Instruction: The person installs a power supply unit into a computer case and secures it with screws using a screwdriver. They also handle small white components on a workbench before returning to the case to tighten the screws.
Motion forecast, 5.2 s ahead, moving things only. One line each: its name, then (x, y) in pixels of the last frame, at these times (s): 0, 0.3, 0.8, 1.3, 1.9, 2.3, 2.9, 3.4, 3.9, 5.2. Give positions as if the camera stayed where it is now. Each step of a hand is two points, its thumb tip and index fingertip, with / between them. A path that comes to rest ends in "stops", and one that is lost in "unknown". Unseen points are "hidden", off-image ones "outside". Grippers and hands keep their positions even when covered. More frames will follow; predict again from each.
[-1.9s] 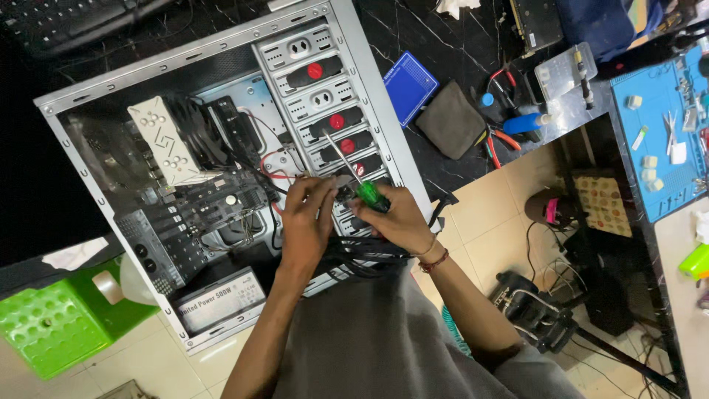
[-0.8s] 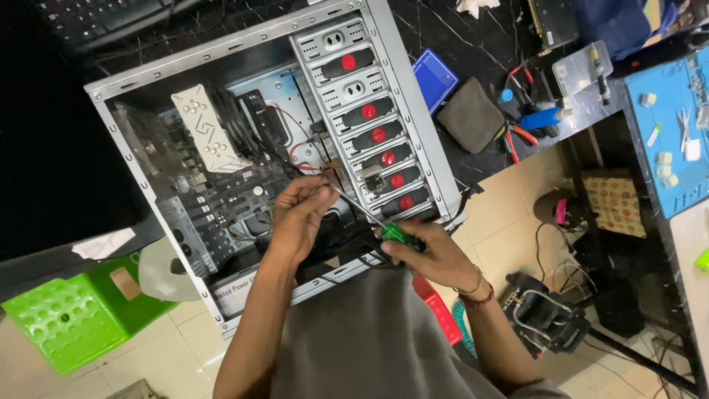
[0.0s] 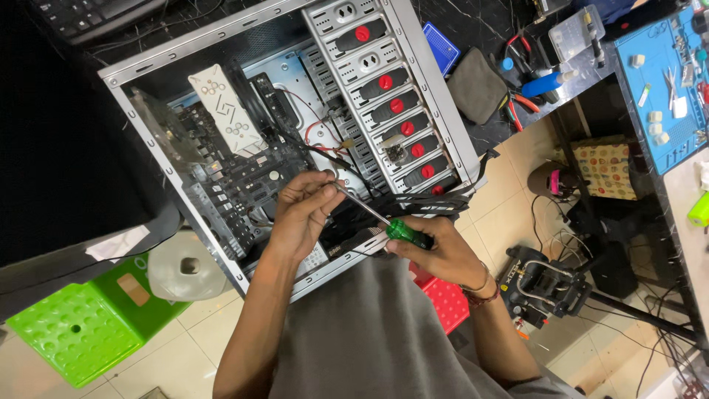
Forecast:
green-handled screwdriver: (390, 224) (383, 228) (370, 231) (333, 238) (236, 283) (182, 324) (205, 325) (269, 290) (343, 232) (494, 135)
left hand: (330, 189)/(326, 176) (319, 187)/(320, 176) (314, 192)/(312, 179) (303, 229)/(298, 205) (220, 290)/(237, 293) (183, 324)/(197, 322) (211, 320)/(221, 318) (271, 289)/(282, 291) (348, 234)/(354, 237) (499, 129)/(498, 135)
right hand: (387, 243)/(382, 234) (382, 247)/(376, 230) (365, 251)/(360, 232) (341, 255)/(324, 248) (258, 315)/(243, 286) (271, 286)/(266, 272) (267, 292)/(252, 274) (330, 247)/(327, 245) (401, 156)/(401, 153) (512, 76)/(497, 80)

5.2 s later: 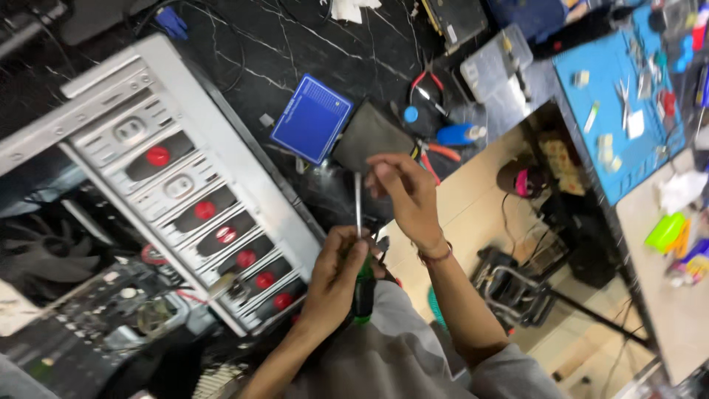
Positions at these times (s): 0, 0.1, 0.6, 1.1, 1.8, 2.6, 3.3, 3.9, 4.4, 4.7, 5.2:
green-handled screwdriver: (360, 246) (368, 231) (364, 206) (360, 231) outside outside outside outside outside outside outside
left hand: (361, 243)/(369, 240) (370, 227)/(377, 225) (375, 202)/(374, 195) (370, 235)/(377, 216) outside outside outside outside outside outside outside
right hand: (380, 165)/(369, 164) (378, 144)/(370, 136) (337, 115)/(338, 112) (383, 141)/(377, 152) (282, 396)/(278, 383) outside outside outside outside/(156, 387) outside/(133, 391) outside/(139, 394)

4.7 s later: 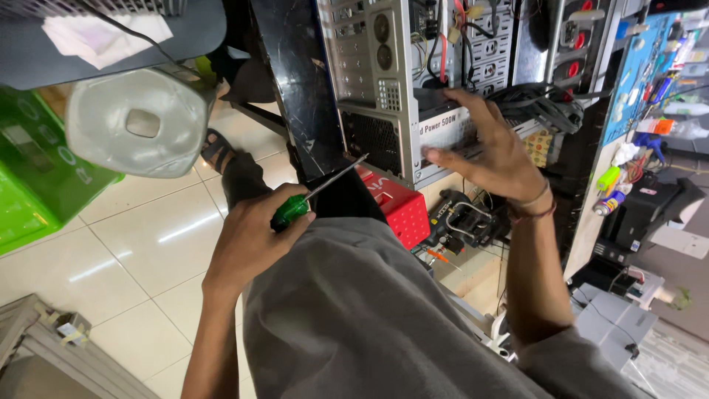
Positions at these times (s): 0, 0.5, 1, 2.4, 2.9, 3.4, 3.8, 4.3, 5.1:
green-handled screwdriver: (308, 197) (309, 195) (312, 200) (299, 195) (297, 201) (299, 196) (303, 196) (315, 186) (323, 176)
500W power supply unit: (434, 129) (437, 133) (435, 128) (447, 130) (449, 124) (447, 126) (447, 125) (443, 124) (439, 127)
left hand: (306, 217)/(310, 194) (312, 213)/(309, 195) (316, 216)/(312, 200) (300, 212)/(303, 192) (301, 219)/(303, 198) (302, 214)/(303, 194) (305, 213)/(309, 195) (316, 203)/(321, 181) (321, 192)/(333, 169)
right hand: (425, 157)/(444, 91) (428, 139)/(448, 97) (421, 135)/(441, 98) (448, 135)/(427, 98) (460, 120)/(430, 91) (452, 125)/(428, 99) (448, 115)/(429, 94) (443, 116)/(422, 94) (439, 118)/(415, 95)

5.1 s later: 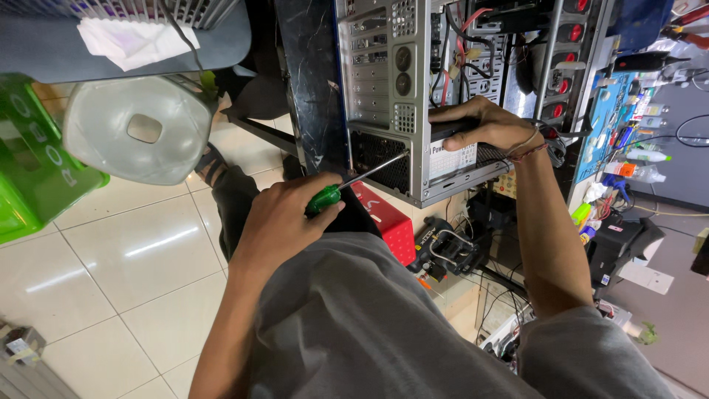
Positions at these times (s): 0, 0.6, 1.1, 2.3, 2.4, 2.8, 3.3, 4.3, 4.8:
green-handled screwdriver: (339, 188) (335, 176) (313, 161) (325, 169) (321, 168) (311, 169) (314, 166) (304, 179) (297, 178)
left hand: (335, 203)/(349, 182) (316, 177)/(326, 167) (300, 175)/(305, 155) (316, 175)/(326, 153) (316, 175)/(328, 147) (271, 176)/(269, 198) (248, 182)/(257, 164) (260, 185)/(268, 187) (268, 191)/(262, 188)
right hand: (446, 143)/(423, 121) (440, 147)/(414, 121) (433, 148)/(413, 122) (346, 178)/(339, 136) (325, 165)/(325, 142) (334, 167)/(327, 163) (336, 164)/(325, 167) (305, 189)/(293, 163) (309, 183)/(286, 157)

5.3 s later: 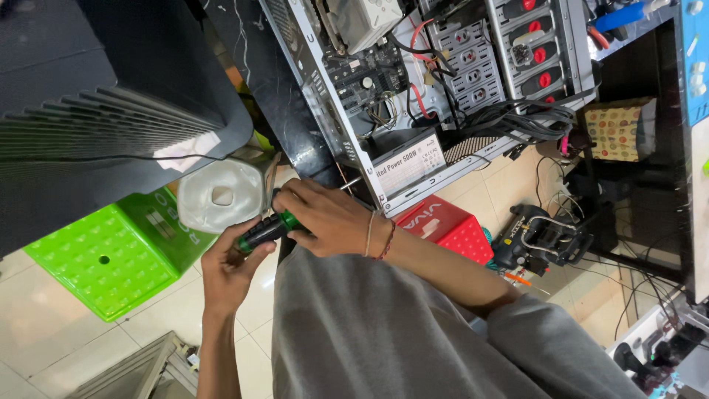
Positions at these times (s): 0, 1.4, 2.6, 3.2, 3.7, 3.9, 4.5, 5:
green-handled screwdriver: (290, 218) (274, 210) (392, 186) (496, 116) (550, 74) (554, 64) (584, 59) (677, 68)
small clear plastic screw box: (524, 50) (524, 50) (524, 50) (524, 50) (524, 50) (518, 53) (565, 60) (659, 61)
left hand: (271, 243)/(257, 216) (241, 248)/(227, 225) (371, 227)/(357, 210) (497, 175)/(481, 140) (530, 62)/(533, 24) (509, 71)/(524, 42) (569, 67)/(588, 37) (654, 67)/(670, 41)
right hand: (290, 233)/(278, 207) (406, 146)/(418, 130) (452, 153)/(438, 154) (497, 143)/(476, 117) (532, 83)/(530, 75) (524, 68)/(527, 65) (559, 56)/(560, 60) (637, 87)/(655, 76)

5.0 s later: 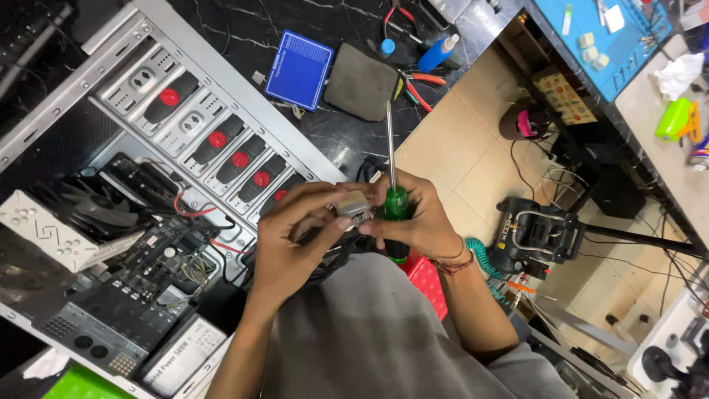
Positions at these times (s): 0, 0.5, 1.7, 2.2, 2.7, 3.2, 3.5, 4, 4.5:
green-handled screwdriver: (394, 191) (412, 211) (448, 221) (502, 210) (587, 199) (643, 109) (650, 45) (623, 23) (608, 37)
small clear plastic screw box: (353, 206) (366, 228) (395, 238) (455, 225) (545, 205) (599, 111) (611, 44) (594, 26) (580, 32)
left hand: (346, 218)/(345, 191) (351, 217)/(353, 199) (395, 239)/(388, 218) (462, 250)/(460, 208) (539, 220)/(547, 199) (583, 129)/(595, 107) (594, 66)/(607, 43) (586, 42)/(592, 26) (578, 43)/(577, 33)
right hand: (354, 230)/(374, 208) (375, 255)/(391, 233) (407, 266)/(432, 240) (457, 247)/(482, 223) (547, 212)/(571, 207) (608, 112)/(621, 116) (620, 49)/(630, 55) (602, 30)/(611, 33) (597, 42)/(590, 37)

